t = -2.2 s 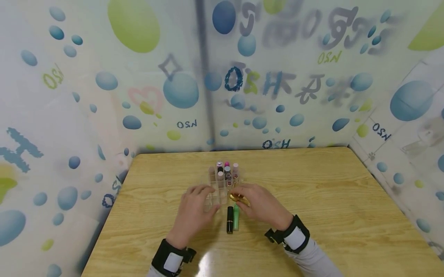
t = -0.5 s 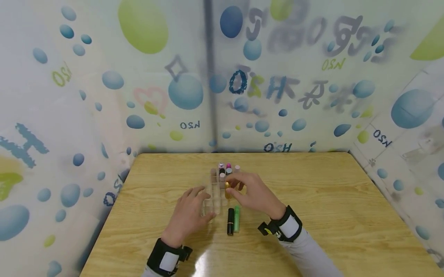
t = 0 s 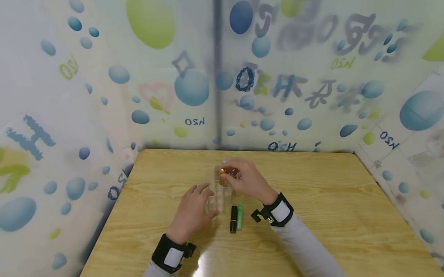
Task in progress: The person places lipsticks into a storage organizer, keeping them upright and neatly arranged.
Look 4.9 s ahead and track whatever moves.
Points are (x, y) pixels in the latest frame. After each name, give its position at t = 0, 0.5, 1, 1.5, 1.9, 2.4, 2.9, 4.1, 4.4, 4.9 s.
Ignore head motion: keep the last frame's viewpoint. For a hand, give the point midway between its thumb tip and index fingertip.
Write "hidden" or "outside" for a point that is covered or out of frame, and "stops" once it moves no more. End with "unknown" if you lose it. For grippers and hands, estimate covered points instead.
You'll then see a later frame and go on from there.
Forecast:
right hand: (216, 174) (214, 166) (213, 167) (213, 171) (213, 173) (212, 173) (212, 174) (222, 187) (231, 201) (236, 215)

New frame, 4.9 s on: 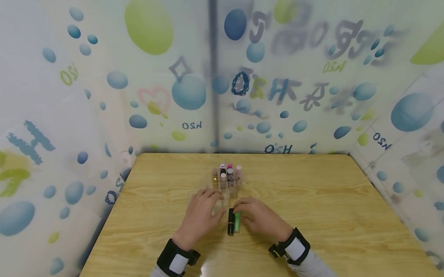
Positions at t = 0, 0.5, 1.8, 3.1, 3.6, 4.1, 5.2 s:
green lip balm tube: (237, 220) (238, 220) (243, 212) (246, 210) (246, 211) (243, 204) (242, 204)
left hand: (221, 205) (222, 206) (229, 210) (234, 211) (233, 210) (224, 201) (212, 203)
right hand: (234, 216) (234, 220) (241, 215) (235, 211) (235, 211) (235, 204) (236, 200)

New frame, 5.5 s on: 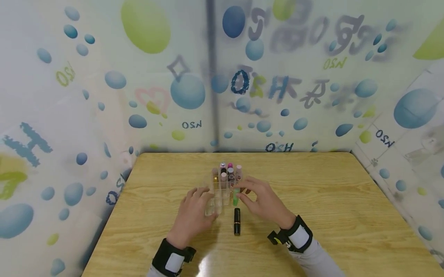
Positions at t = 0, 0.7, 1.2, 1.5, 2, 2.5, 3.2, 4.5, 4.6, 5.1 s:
green lip balm tube: (236, 198) (225, 185) (225, 181) (224, 182) (224, 182) (224, 182) (225, 185) (225, 189) stops
right hand: (230, 193) (221, 179) (220, 175) (219, 176) (219, 178) (219, 180) (220, 183) (224, 187) (226, 189) (228, 206)

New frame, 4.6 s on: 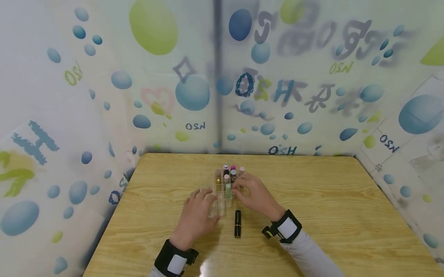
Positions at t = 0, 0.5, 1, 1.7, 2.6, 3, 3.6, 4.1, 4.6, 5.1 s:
black lipstick with gold band: (238, 224) (238, 224) (234, 225) (239, 221) (244, 209) (246, 209) (247, 207) (246, 207) (244, 207) (242, 207)
left hand: (215, 208) (220, 206) (225, 208) (228, 209) (230, 211) (230, 211) (231, 212) (231, 213) (235, 215) (235, 215)
right hand: (229, 191) (231, 209) (233, 220) (239, 222) (243, 213) (244, 211) (245, 208) (242, 206) (237, 205) (236, 207)

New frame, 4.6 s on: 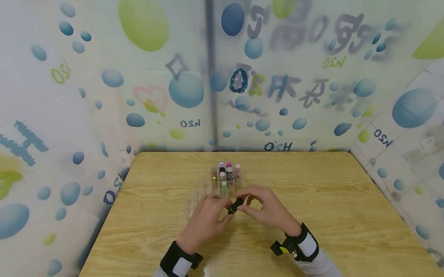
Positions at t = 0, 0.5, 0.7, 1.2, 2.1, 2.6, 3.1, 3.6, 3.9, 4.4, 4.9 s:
black lipstick with gold band: (236, 205) (235, 206) (233, 206) (229, 201) (218, 190) (211, 181) (208, 175) (206, 173) (206, 175) (207, 179) (206, 181)
left hand: (230, 212) (231, 213) (230, 211) (216, 203) (208, 205) stops
right hand: (232, 203) (231, 204) (229, 204) (226, 197) (214, 187) (206, 177) (204, 171) (201, 168) (201, 170) (201, 174) (201, 176)

